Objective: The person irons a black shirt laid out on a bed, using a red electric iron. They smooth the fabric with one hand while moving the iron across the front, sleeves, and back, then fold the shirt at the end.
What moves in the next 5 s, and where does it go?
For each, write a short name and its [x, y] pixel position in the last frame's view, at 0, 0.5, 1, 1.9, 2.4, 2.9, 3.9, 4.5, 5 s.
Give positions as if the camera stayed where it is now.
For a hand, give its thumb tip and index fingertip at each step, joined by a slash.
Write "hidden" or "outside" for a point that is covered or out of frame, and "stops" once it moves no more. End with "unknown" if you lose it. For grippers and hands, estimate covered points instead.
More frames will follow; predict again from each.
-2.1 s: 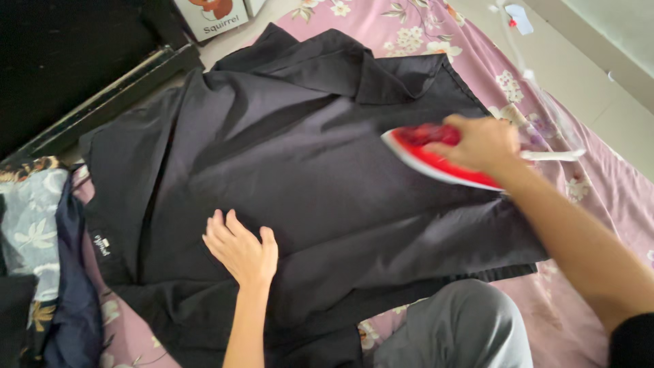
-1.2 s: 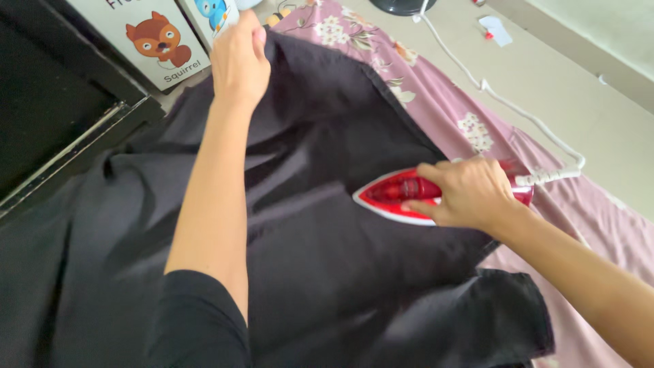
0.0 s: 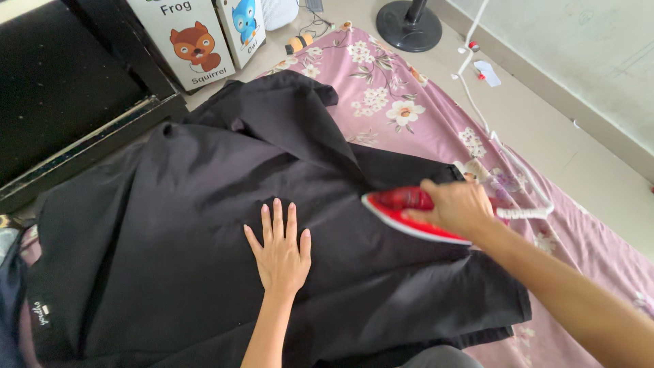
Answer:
red electric iron: [429, 213] [429, 139] [454, 239] [414, 127] [438, 219] [434, 208] [412, 166] [414, 208] [390, 139]
left hand: [306, 231]/[290, 204] [309, 231]/[293, 203] [313, 242]/[287, 216] [314, 243]/[291, 217] [310, 246]/[288, 221] [315, 246]/[292, 221] stops
right hand: [406, 218]/[431, 197] [405, 120]/[436, 113] [430, 244]/[452, 223] [390, 106]/[423, 100] [412, 190]/[446, 182] [421, 185]/[445, 184] [396, 141]/[422, 139] [398, 186]/[427, 182] [373, 112]/[398, 113]

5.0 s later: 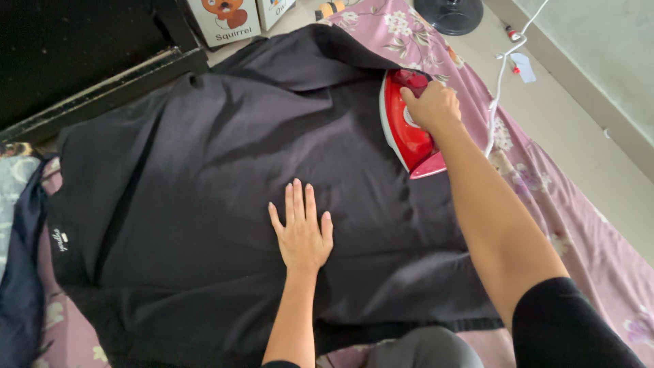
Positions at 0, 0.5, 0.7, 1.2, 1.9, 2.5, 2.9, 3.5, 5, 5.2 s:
red electric iron: [414, 123] [436, 233] [432, 230] [392, 145] [397, 223] [371, 184] [354, 141] [386, 245] [347, 229] [322, 190]
left hand: [327, 214]/[308, 186] [319, 225]/[302, 198] [315, 229]/[299, 202] [315, 229]/[300, 202] [302, 234]/[285, 208] [296, 237]/[279, 211] [294, 240]/[277, 213] [296, 237]/[274, 213] [286, 238]/[266, 216] [288, 237]/[268, 216]
right hand: [402, 92]/[427, 98] [419, 215]/[439, 205] [416, 215]/[444, 207] [379, 120]/[408, 117] [378, 206]/[403, 196] [358, 162]/[387, 158] [338, 118]/[367, 118] [369, 232]/[399, 222] [331, 214]/[364, 208] [308, 172]/[339, 167]

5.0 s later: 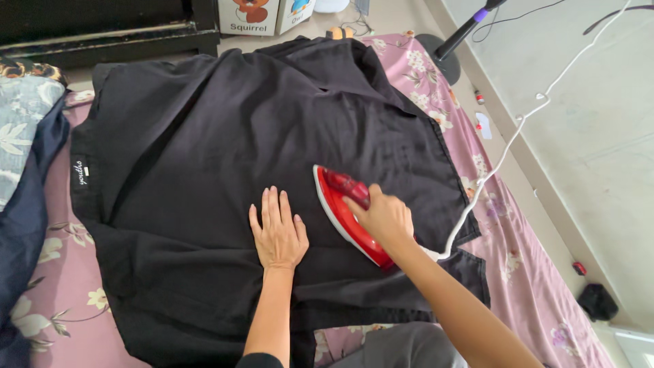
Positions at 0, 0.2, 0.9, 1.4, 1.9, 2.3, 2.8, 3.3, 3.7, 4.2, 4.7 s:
red electric iron: [358, 215] [343, 180] [387, 185] [490, 226] [512, 242] [522, 248] stops
black shirt: [268, 194] [268, 194] [268, 194] [268, 194] [268, 194] [304, 186] [304, 190] [321, 228] [314, 242] [304, 228] [301, 208]
left hand: [296, 216]/[282, 192] [299, 216]/[283, 193] [300, 216]/[286, 192] [307, 213]/[293, 192] [298, 293]/[288, 249] [247, 315]/[242, 261] [235, 286]/[231, 276] outside/[206, 361] [226, 338]/[196, 318] [169, 202]/[112, 191] [114, 147]/[96, 130]
right hand: [345, 199]/[373, 200] [330, 160]/[356, 162] [383, 166]/[409, 164] [501, 206]/[521, 215] [528, 224]/[566, 226] [435, 254]/[433, 238] [462, 253]/[460, 245] [506, 339]/[504, 330] [480, 314]/[490, 318] [402, 175]/[418, 155] [439, 139]/[449, 126]

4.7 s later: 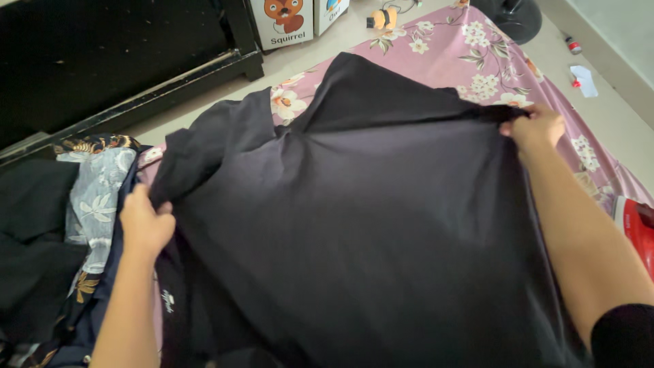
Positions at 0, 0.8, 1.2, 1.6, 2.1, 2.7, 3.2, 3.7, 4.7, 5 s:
red electric iron: [640, 233] [640, 233] [640, 233] [640, 233] [647, 263] [424, 249] [380, 237] [352, 237] [309, 208] [331, 298]
black shirt: [353, 225] [343, 220] [344, 221] [356, 222] [357, 214] [366, 219] [368, 228] [379, 231] [378, 229] [370, 231]
left hand: [167, 203]/[150, 190] [262, 234]/[239, 202] [217, 262]/[197, 237] [194, 329]/[186, 286] [237, 318]/[229, 308] [263, 348]/[261, 335] [183, 316]/[137, 307] [174, 298]/[157, 302] [153, 298]/[146, 293] [150, 303]/[143, 297]
right hand: [507, 130]/[520, 112] [446, 189]/[451, 164] [537, 242]/[545, 221] [571, 270]/[578, 254] outside [420, 292]/[436, 252] [346, 264]/[374, 240] [300, 264]/[330, 235] [247, 230]/[287, 204] [292, 359]/[316, 314]

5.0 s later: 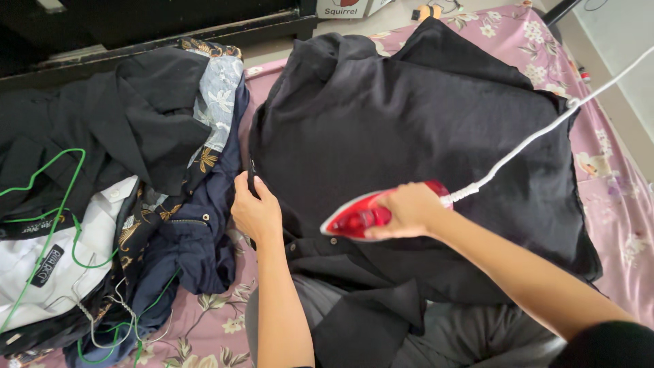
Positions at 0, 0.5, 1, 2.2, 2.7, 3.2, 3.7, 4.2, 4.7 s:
red electric iron: [385, 214] [351, 144] [356, 175] [353, 170] [379, 207] [348, 147] [351, 146] [351, 146] [367, 196]
black shirt: [409, 179] [414, 164] [415, 176] [411, 172] [413, 170] [407, 168] [412, 169] [414, 170] [411, 178]
right hand: [370, 237]/[386, 212] [328, 147]/[358, 133] [337, 191]/[357, 167] [334, 183]/[356, 162] [361, 222]/[387, 203] [345, 160]/[352, 121] [353, 151]/[364, 126] [328, 150]/[356, 129] [346, 213]/[368, 193]

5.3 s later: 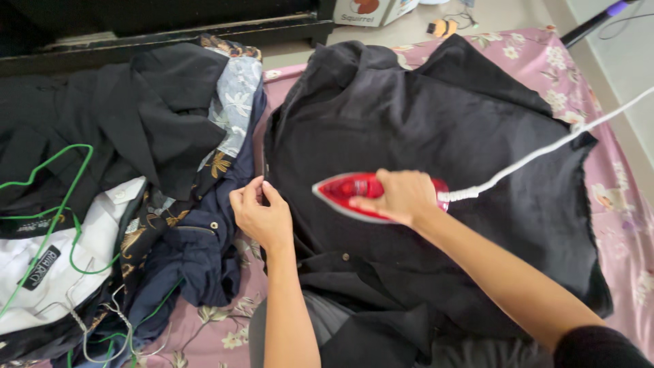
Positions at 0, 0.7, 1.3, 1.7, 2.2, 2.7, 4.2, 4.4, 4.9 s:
red electric iron: [378, 196] [377, 201] [387, 213] [364, 151] [398, 244] [373, 175] [589, 237] [581, 228] [472, 184]
black shirt: [429, 192] [430, 201] [430, 201] [437, 192] [428, 197] [432, 195] [416, 202] stops
left hand: [264, 185]/[261, 179] [263, 185]/[261, 181] [264, 184]/[261, 180] [259, 183]/[256, 180] [256, 185]/[253, 182] [260, 183]/[258, 180] [331, 198]/[308, 170] [329, 197]/[305, 169] [321, 187]/[295, 159]
right hand: [352, 204]/[381, 188] [351, 209]/[375, 189] [361, 220]/[394, 203] [331, 139]/[366, 138] [379, 271]/[392, 247] [344, 177]/[378, 165] [581, 214]/[609, 229] [572, 216]/[584, 213] [449, 190]/[455, 176]

